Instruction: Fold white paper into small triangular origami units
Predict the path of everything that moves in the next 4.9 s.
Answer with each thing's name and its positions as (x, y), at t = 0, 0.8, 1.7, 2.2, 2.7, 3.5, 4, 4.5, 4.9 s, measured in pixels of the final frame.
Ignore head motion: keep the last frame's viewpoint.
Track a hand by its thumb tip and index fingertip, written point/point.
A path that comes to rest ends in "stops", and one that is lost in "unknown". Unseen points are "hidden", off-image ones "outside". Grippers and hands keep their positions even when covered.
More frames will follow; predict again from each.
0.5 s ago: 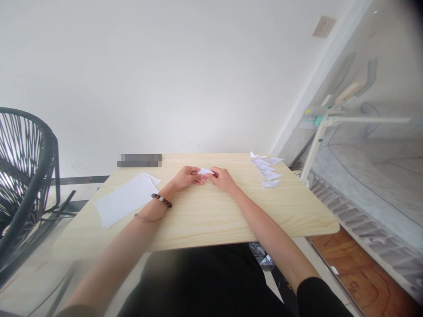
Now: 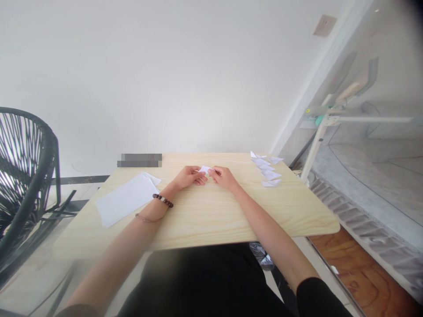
left hand: (206, 174)/(207, 174) (206, 175)/(207, 176) (206, 176)/(206, 177) (206, 176)/(206, 178) (206, 177)/(206, 180) (207, 176)/(207, 180) (208, 177)/(207, 180) (207, 176)/(208, 178) (200, 165)/(202, 173)

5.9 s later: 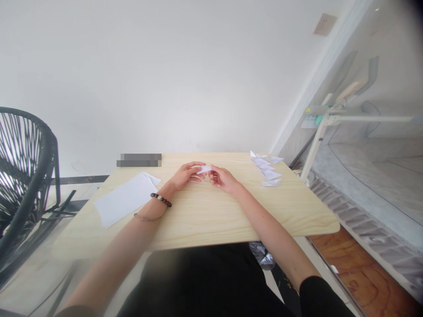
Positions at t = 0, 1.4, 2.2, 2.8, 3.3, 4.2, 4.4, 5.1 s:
left hand: (202, 168)/(205, 166) (203, 169)/(206, 169) (204, 170)/(208, 172) (206, 173)/(211, 171) (206, 174)/(209, 168) (207, 177)/(209, 167) (208, 174)/(208, 166) (205, 168)/(210, 171)
right hand: (211, 166)/(210, 174) (207, 170)/(207, 173) (209, 169)/(209, 172) (208, 170)/(209, 169) (208, 172)/(206, 166) (208, 171)/(209, 172) (208, 169)/(208, 169) (209, 171)/(204, 169)

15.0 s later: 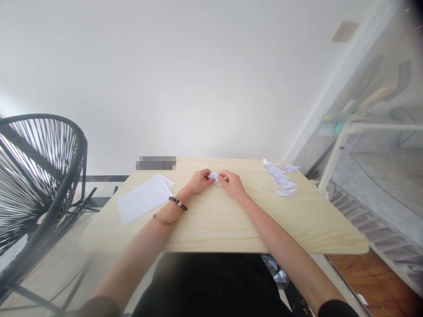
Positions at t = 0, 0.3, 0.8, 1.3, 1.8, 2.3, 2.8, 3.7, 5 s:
left hand: (215, 180)/(214, 179) (215, 181)/(213, 181) (217, 181)/(214, 180) (216, 184)/(213, 185) (217, 182)/(218, 186) (218, 181)/(218, 190) (216, 176)/(217, 177) (213, 171)/(213, 173) (211, 167)/(211, 169)
right hand: (219, 177)/(217, 177) (219, 178)/(217, 177) (221, 175)/(219, 176) (219, 176)/(216, 178) (219, 176)/(217, 175) (219, 175)/(218, 177) (219, 177)/(218, 178) (217, 179)/(218, 183) (226, 169)/(223, 170)

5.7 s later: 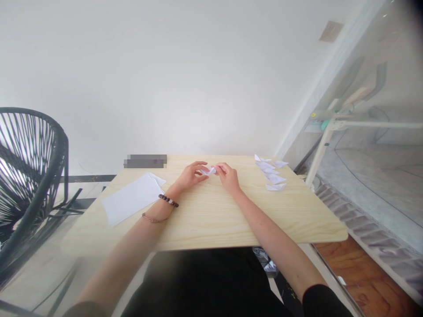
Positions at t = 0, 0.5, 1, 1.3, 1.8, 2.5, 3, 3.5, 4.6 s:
right hand: (217, 168)/(215, 168) (216, 171)/(212, 167) (213, 175)/(211, 176) (213, 173)/(212, 173) (214, 174)/(213, 173) (214, 174)/(215, 172) (214, 171)/(211, 172) (213, 174)/(209, 170) (214, 174)/(212, 175)

